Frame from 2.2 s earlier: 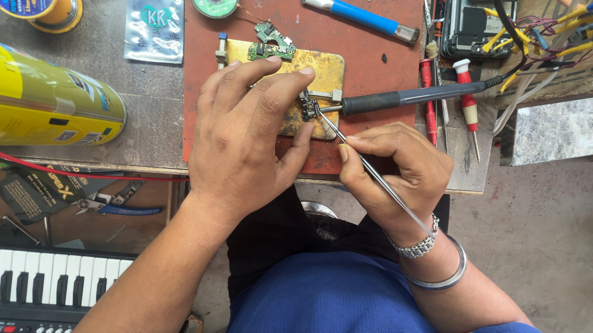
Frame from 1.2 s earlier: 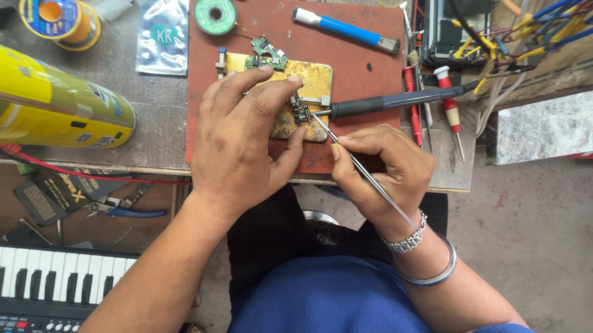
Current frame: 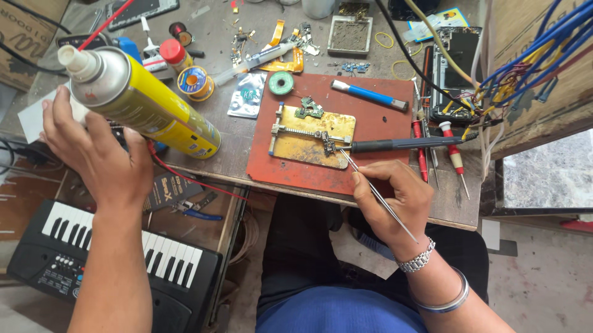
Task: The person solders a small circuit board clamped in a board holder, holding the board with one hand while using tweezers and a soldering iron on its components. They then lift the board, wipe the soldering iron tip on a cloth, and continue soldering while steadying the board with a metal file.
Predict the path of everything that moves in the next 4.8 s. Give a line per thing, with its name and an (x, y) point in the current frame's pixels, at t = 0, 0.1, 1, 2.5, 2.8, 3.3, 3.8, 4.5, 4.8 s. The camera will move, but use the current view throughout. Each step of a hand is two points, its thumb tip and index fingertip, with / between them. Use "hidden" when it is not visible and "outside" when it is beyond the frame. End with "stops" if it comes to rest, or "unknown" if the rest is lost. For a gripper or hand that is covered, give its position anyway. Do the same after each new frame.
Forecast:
metal tweezers: (378, 195) (377, 195) (385, 194) (378, 194) (381, 201) (394, 212) (427, 179) (409, 185) (410, 183)
left hand: (125, 132)/(104, 113) (128, 117)/(89, 85) (241, 172)/(223, 169) (326, 187)/(328, 188) (328, 187)/(330, 189) (323, 182)/(328, 178) (328, 177)/(317, 131) (332, 173)/(324, 128) (334, 171)/(327, 132)
right hand: (358, 174)/(365, 169) (358, 174)/(365, 169) (366, 173)/(374, 167) (361, 169)/(370, 164) (364, 174)/(374, 170) (367, 192)/(377, 176) (394, 189)/(390, 161) (382, 192)/(383, 164) (380, 189)/(384, 161)

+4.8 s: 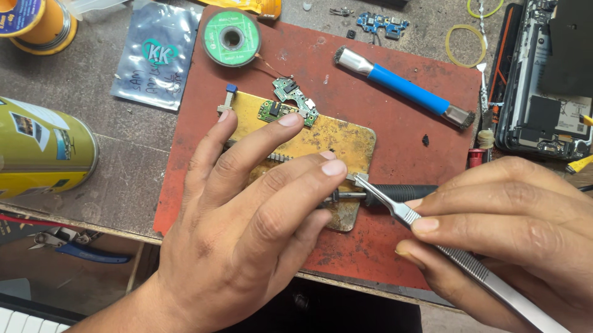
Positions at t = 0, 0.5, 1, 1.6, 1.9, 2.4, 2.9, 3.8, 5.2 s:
metal tweezers: (466, 264) (465, 251) (468, 251) outside outside outside (227, 291) (295, 181) (193, 250)
grey soldering iron: (422, 193) (422, 193) (422, 193) (422, 193) (422, 193) (422, 193) (457, 175) (487, 181) (450, 179)
small black circuit board: (332, 196) (314, 201) (297, 205) (320, 224) (320, 224) (320, 224) (320, 224) (324, 213) outside
left hand: (327, 212)/(333, 166) (326, 239)/(329, 219) (326, 236)/(324, 204) (326, 268)/(351, 281) outside/(367, 314) (310, 298)/(299, 298) (287, 273)/(279, 268) (322, 206)/(298, 175) (259, 284)/(229, 258)
right hand: (399, 247)/(423, 216) (399, 233)/(420, 200) (413, 237)/(433, 207) (424, 332)/(437, 309) outside/(361, 331) (430, 211)/(451, 175) (437, 183)/(437, 158) (473, 180)/(474, 146) (429, 182)/(437, 156)

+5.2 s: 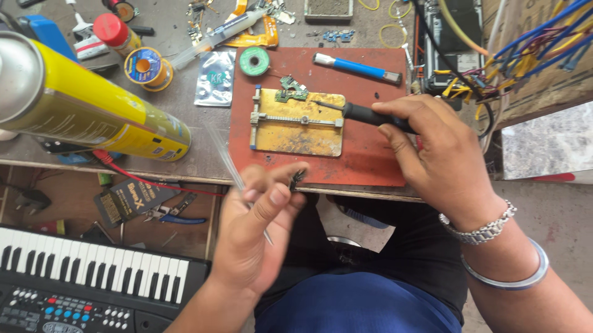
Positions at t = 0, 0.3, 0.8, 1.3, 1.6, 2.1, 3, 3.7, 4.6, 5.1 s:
metal tweezers: (239, 183) (217, 160) (273, 153) (263, 153) (245, 177) (281, 208) (286, 212) (289, 216) (290, 222) (288, 223)
grey soldering iron: (394, 121) (398, 128) (399, 134) (400, 133) (402, 120) outside outside outside outside (398, 76)
small black circuit board: (297, 179) (289, 154) (302, 147) (299, 146) (304, 154) stops
left hand: (279, 195)/(261, 193) (287, 171)/(237, 177) (300, 162)/(293, 129) (298, 161)/(289, 125) (285, 155)/(259, 177) (302, 176)/(277, 188) (304, 178)/(284, 186) (306, 180)/(283, 190) (307, 184)/(282, 195) (307, 185)/(281, 197)
right hand: (385, 129)/(384, 109) (382, 137)/(380, 119) (383, 145)/(382, 125) (385, 143)/(385, 126) (389, 129)/(390, 111) (386, 3)/outside outside outside outside (397, 94)/(384, 53)

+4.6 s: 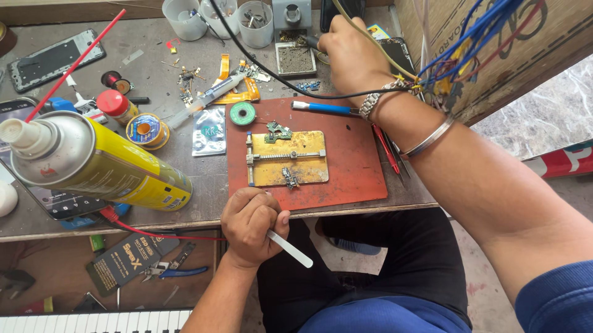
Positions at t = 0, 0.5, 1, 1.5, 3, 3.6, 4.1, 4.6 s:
metal tweezers: (281, 242) (279, 244) (267, 239) (174, 273) outside (213, 225) (245, 184) (264, 173)
grey soldering iron: (324, 47) (344, 113) (355, 148) (342, 144) (340, 149) (381, 154) (532, 226) (437, 192)
left hand: (290, 206)/(271, 220) (290, 207)/(269, 223) (280, 204)/(263, 217) (186, 237)/(195, 244) (32, 262)/(44, 252) (242, 228)/(221, 224) (278, 204)/(247, 188) (284, 199)/(260, 173)
right hand: (338, 55)/(320, 51) (346, 126)/(331, 98) (357, 150)/(334, 132) (343, 152)/(332, 140) (340, 157)/(332, 144) (378, 166)/(367, 168) (520, 185)/(520, 177) (424, 191)/(413, 177)

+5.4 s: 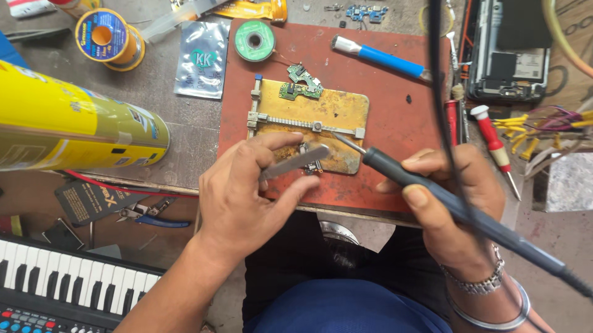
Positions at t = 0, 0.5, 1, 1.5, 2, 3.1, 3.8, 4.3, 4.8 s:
metal tweezers: (283, 167) (291, 193) (307, 200) (310, 201) (310, 202) (308, 204) (308, 204) (288, 188) (278, 162)
grey soldering iron: (456, 208) (447, 226) (441, 230) (440, 229) (439, 227) (437, 230) (440, 231) (449, 209) (433, 187)
left hand: (316, 180)/(269, 164) (306, 188)/(268, 177) (314, 182)/(273, 184) (316, 181)/(274, 183) (317, 183)/(275, 185) (319, 182)/(276, 183) (319, 181)/(275, 181) (304, 176)/(272, 173) (304, 162)/(275, 154)
right hand: (412, 188)/(417, 169) (386, 215)/(396, 184) (392, 218)/(399, 192) (392, 216)/(397, 191) (391, 214)/(396, 190) (390, 216)/(393, 192) (394, 220)/(399, 195) (402, 194)/(410, 177) (384, 171)/(388, 153)

